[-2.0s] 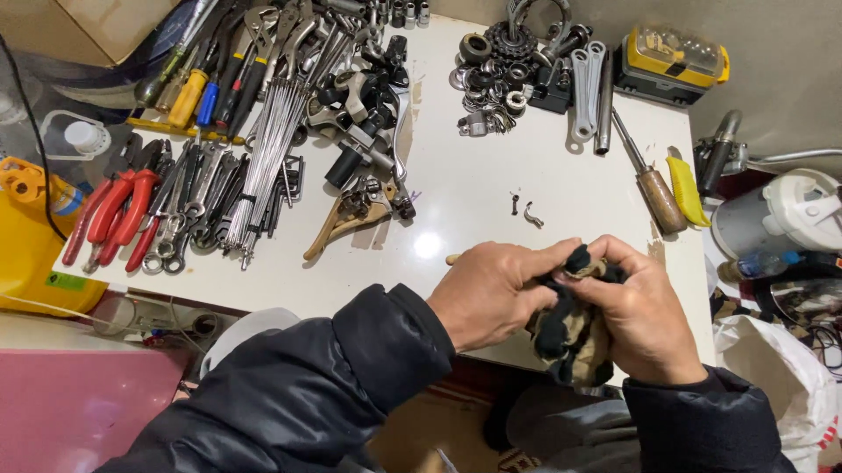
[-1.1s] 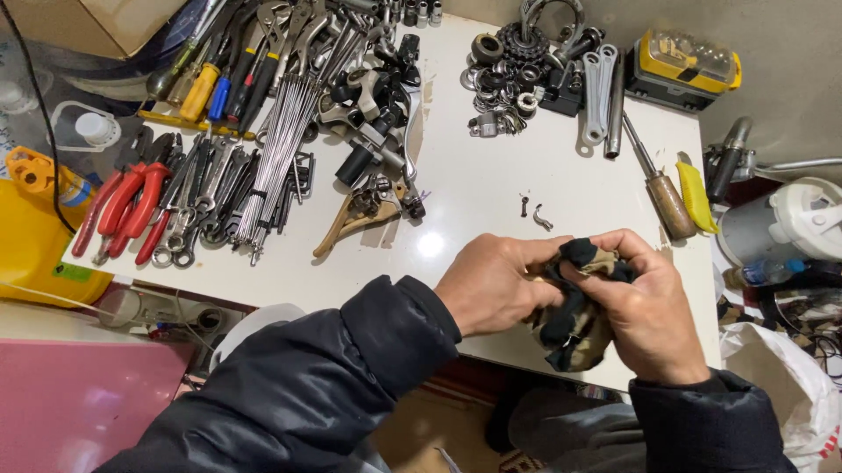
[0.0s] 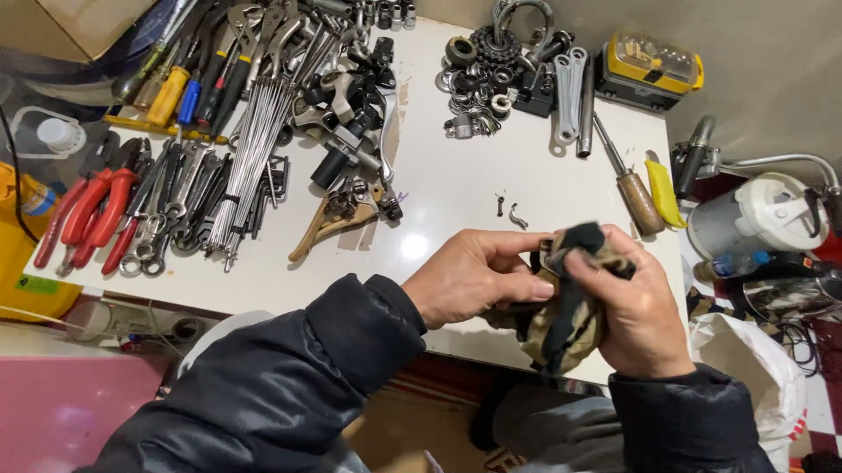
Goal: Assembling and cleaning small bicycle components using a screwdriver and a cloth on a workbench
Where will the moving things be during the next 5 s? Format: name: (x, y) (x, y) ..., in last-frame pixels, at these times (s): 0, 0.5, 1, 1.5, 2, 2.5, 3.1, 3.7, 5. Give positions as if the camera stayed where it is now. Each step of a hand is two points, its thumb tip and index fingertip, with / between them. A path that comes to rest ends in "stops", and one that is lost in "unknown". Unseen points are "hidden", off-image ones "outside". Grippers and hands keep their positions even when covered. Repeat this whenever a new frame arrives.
camouflage cloth: (566, 305) (571, 305) (574, 270) (554, 273) (550, 265) (556, 275) (549, 285) (538, 276) (550, 291)
tan brake lever with metal clamp: (537, 273) (555, 276) (542, 242) (528, 246) (514, 261) (513, 284) (525, 276) (513, 278) (524, 275)
left hand: (548, 293)/(566, 238) (557, 298)/(566, 245) (543, 260)/(537, 209) (532, 271)/(543, 216) (519, 203)/(531, 213) (537, 228)/(545, 241) (532, 230)/(546, 235) (532, 217)/(540, 220) (537, 226)/(541, 231)
right hand: (571, 257)/(566, 243) (586, 245)/(580, 239) (606, 217)/(587, 211) (545, 258)/(533, 244) (596, 263)/(552, 211) (541, 258)/(550, 235) (559, 240)/(574, 241) (538, 246)/(548, 235) (545, 248)/(561, 237)

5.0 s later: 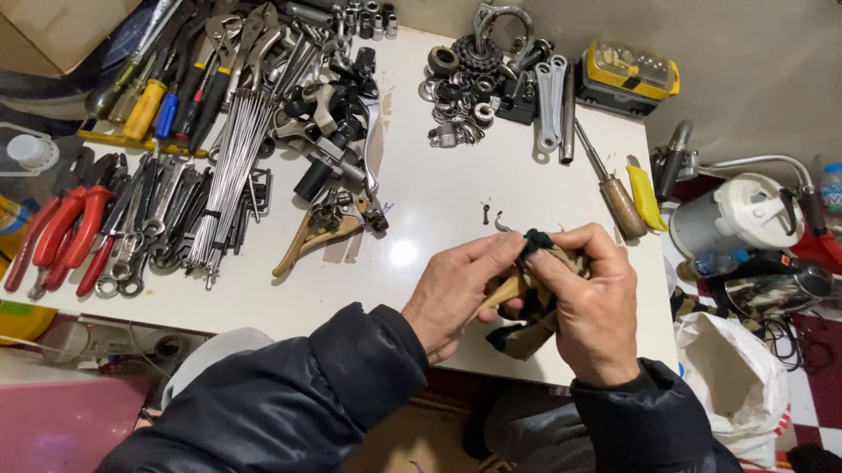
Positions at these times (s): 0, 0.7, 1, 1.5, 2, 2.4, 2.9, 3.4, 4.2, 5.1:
camouflage cloth: (537, 300) (548, 309) (540, 299) (532, 299) (534, 281) (534, 296) (547, 302) stops
tan brake lever with metal clamp: (510, 285) (513, 280) (511, 287) (504, 294) (498, 296) (508, 289) (513, 286) (517, 275) (516, 288) (527, 267)
left hand: (522, 236)/(526, 239) (516, 226)/(519, 233) (523, 237)/(522, 239) (524, 235)/(525, 234) (528, 241)/(523, 235) (530, 240)/(528, 234) (524, 234)/(524, 232) (518, 230)/(527, 224) (533, 241)/(543, 248) (526, 266)/(541, 247)
right hand: (531, 256)/(546, 245) (541, 268)/(558, 256) (537, 260)/(551, 249) (526, 258)/(535, 256) (515, 262)/(527, 260) (523, 261)/(535, 252) (546, 262)/(562, 254) (551, 265)/(571, 264) (547, 263)/(561, 262) (583, 263)/(577, 238)

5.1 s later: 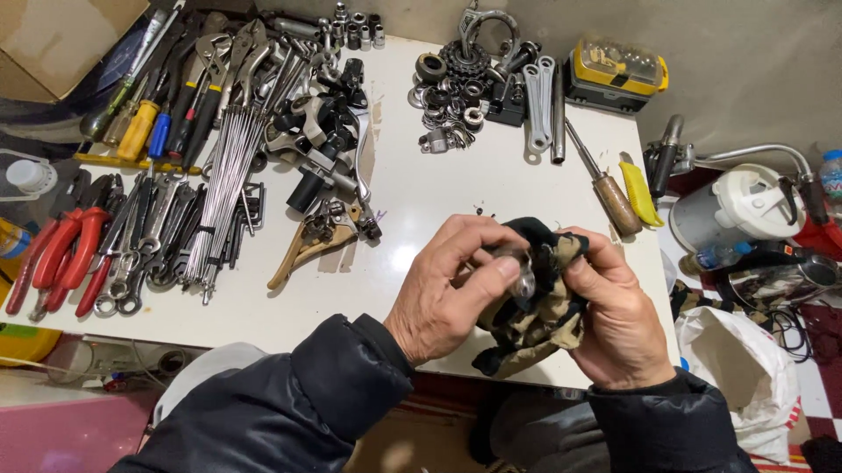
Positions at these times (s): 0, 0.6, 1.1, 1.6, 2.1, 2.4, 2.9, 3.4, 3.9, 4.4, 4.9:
camouflage cloth: (542, 302) (533, 317) (546, 323) (536, 338) (539, 350) (543, 343) (543, 349) (543, 343) (548, 274) (547, 300) (527, 310)
tan brake lever with metal clamp: (510, 269) (506, 277) (504, 281) (503, 286) (511, 308) (514, 309) (513, 311) (516, 307) (505, 280) (513, 281) (508, 303)
left hand: (508, 268)/(524, 248) (524, 274)/(511, 265) (531, 308)/(505, 250) (510, 300)/(508, 235) (527, 321)/(522, 268) (518, 327)/(523, 256) (522, 330)/(526, 263) (526, 324)/(523, 255) (531, 306)/(515, 241) (535, 305)/(518, 241) (517, 324)/(514, 250)
right hand: (569, 262)/(564, 237) (552, 276)/(549, 255) (550, 278)/(547, 269) (534, 286)/(526, 271) (524, 301)/(525, 291) (527, 298)/(533, 286) (526, 304)/(536, 291) (530, 287)/(542, 283) (584, 261)/(547, 230) (558, 252)/(543, 232) (512, 285)/(505, 264)

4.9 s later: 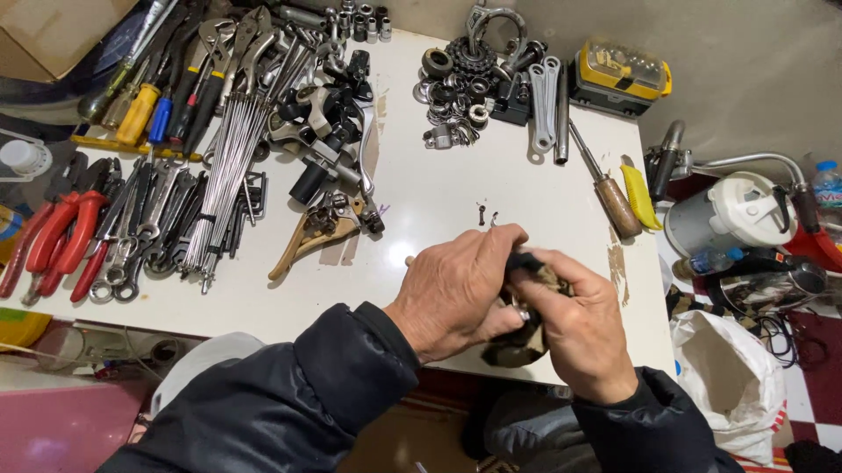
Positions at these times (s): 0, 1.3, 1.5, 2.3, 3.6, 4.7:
camouflage cloth: (529, 305) (539, 300) (526, 303) (546, 305) (555, 281) (529, 303)
tan brake lever with metal clamp: (510, 297) (513, 281) (497, 290) (514, 292) (488, 251) (508, 264)
left hand: (519, 318)/(518, 244) (520, 299)/(511, 236) (503, 303)/(500, 237) (542, 296)/(517, 243) (504, 272)/(506, 227) (508, 253)/(501, 254)
right hand: (514, 279)/(508, 258) (538, 258)/(536, 241) (524, 286)/(515, 271) (541, 292)/(546, 273) (586, 251)/(575, 228) (533, 264)/(531, 259)

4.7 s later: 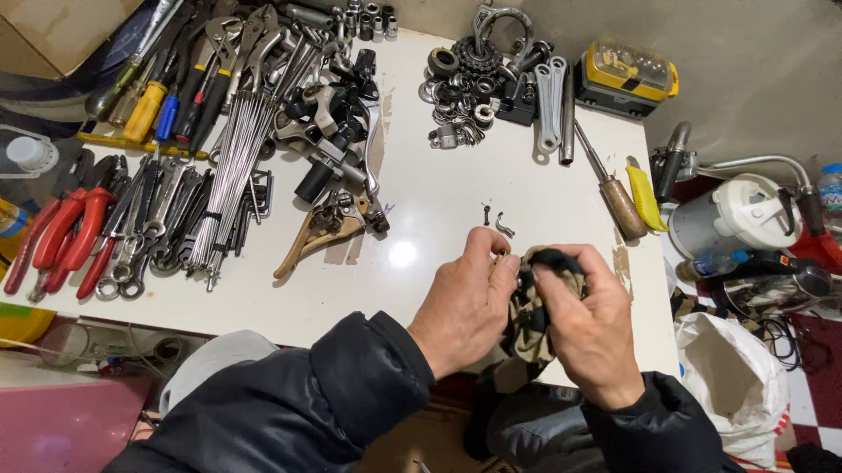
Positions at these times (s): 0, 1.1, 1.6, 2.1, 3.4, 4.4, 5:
tan brake lever with metal clamp: (513, 269) (502, 250) (503, 249) (482, 317) (503, 264) hidden hidden
left hand: (513, 259)/(506, 259) (513, 252)/(503, 248) (517, 254)/(502, 248) (518, 253)/(510, 263) (512, 271)/(495, 268) (505, 279)/(506, 277) (516, 270)/(505, 281)
right hand: (539, 269)/(536, 264) (538, 270)/(542, 260) (537, 270)/(540, 264) (545, 287)/(538, 266) (533, 296)/(525, 279) (529, 276)/(535, 255) (529, 280)/(534, 266)

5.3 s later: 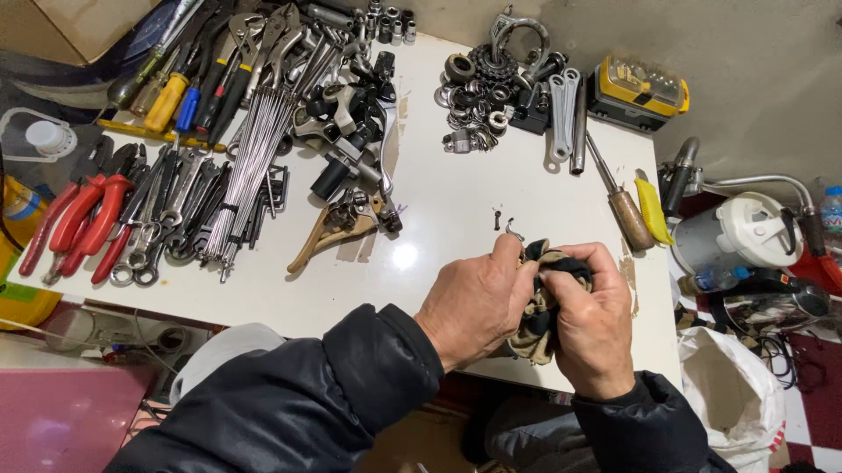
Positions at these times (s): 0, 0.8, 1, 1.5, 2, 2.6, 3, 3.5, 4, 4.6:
camouflage cloth: (539, 305) (534, 311) (541, 301) (512, 274) (526, 320) (528, 323) (521, 303) (534, 271) (509, 278) (543, 257)
tan brake lever with metal clamp: hidden hidden hidden (473, 322) (469, 325) (465, 327) (462, 329) (511, 244) (461, 309) (498, 228)
left hand: (533, 271)/(513, 268) (520, 265)/(510, 276) (536, 272)/(514, 270) (486, 243)/(487, 250) (513, 271)/(508, 276) (522, 275)/(515, 277) (515, 243)/(500, 258) (509, 213)/(493, 232) (495, 215)/(487, 233) (510, 238)/(518, 216)
right hand: (546, 276)/(550, 261) (536, 282)/(531, 257) (546, 271)/(556, 246) (536, 282)/(516, 252) (538, 268)/(539, 273) (543, 267)/(542, 272) (535, 265)/(530, 264) (561, 230)/(551, 221) (530, 223)/(530, 213) (587, 223)/(585, 208)

